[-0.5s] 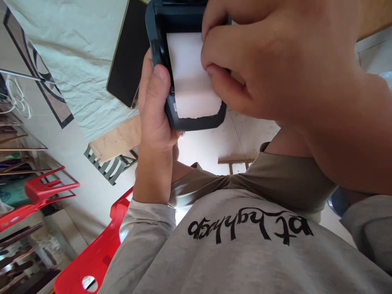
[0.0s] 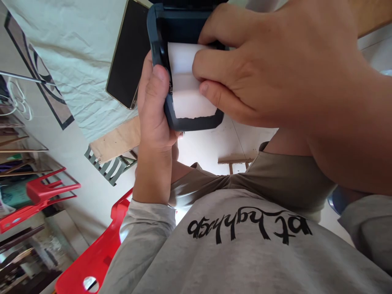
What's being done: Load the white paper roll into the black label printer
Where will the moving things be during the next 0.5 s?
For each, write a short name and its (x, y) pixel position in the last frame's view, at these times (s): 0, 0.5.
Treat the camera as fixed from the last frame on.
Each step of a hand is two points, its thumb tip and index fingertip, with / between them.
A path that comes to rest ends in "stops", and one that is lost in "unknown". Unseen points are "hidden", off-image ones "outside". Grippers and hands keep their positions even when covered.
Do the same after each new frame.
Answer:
right hand: (194, 78)/(198, 67) (185, 90)/(195, 69)

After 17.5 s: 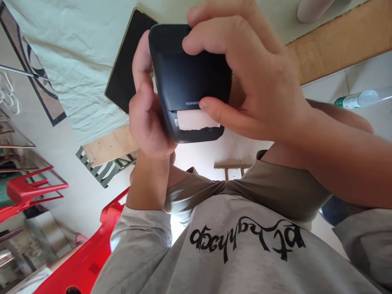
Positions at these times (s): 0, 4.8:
thick white paper roll: (196, 119) (247, 26)

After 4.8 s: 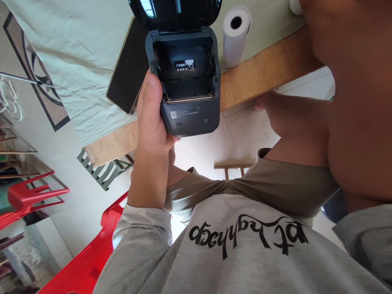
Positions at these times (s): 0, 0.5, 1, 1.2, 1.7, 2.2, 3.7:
thin white paper roll: hidden (193, 87) (190, 74) (193, 71) (181, 87) (193, 88) (191, 119)

